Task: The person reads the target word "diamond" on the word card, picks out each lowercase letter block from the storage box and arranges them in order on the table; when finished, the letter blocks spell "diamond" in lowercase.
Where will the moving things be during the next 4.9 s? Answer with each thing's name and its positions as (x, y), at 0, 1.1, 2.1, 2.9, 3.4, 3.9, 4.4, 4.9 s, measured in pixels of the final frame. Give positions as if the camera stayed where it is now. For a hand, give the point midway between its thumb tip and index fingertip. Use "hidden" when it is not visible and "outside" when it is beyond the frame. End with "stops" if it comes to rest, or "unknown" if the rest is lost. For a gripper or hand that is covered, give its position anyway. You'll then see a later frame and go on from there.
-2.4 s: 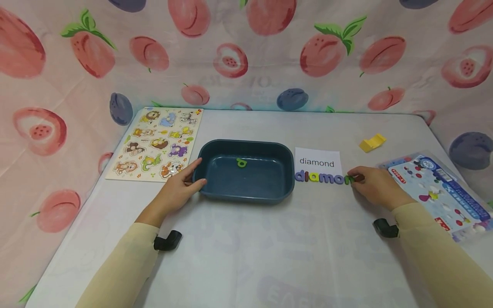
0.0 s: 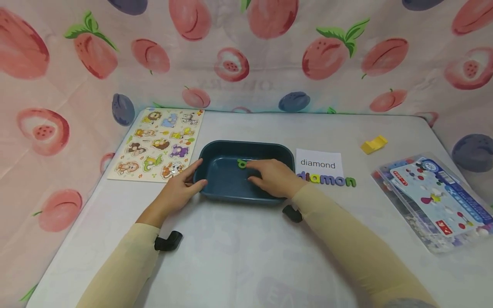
green lowercase letter d block: (242, 164) (243, 168) (248, 173) (246, 178) (245, 178) (246, 178) (253, 171) (281, 169)
right hand: (248, 173) (246, 173) (246, 176) (247, 176) (246, 176) (246, 175) (255, 170) (283, 169)

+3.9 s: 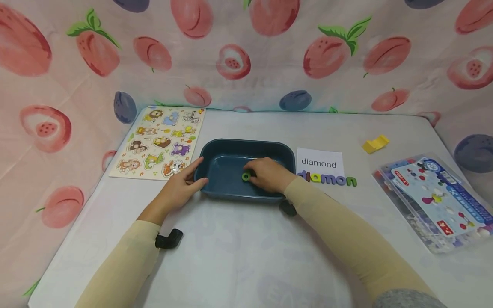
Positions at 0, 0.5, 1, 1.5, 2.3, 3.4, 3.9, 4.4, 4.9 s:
green lowercase letter d block: (246, 176) (254, 170) (281, 168) (310, 169) (348, 175) (362, 179) stops
right hand: (247, 173) (256, 168) (283, 167) (314, 168) (349, 175) (364, 179) stops

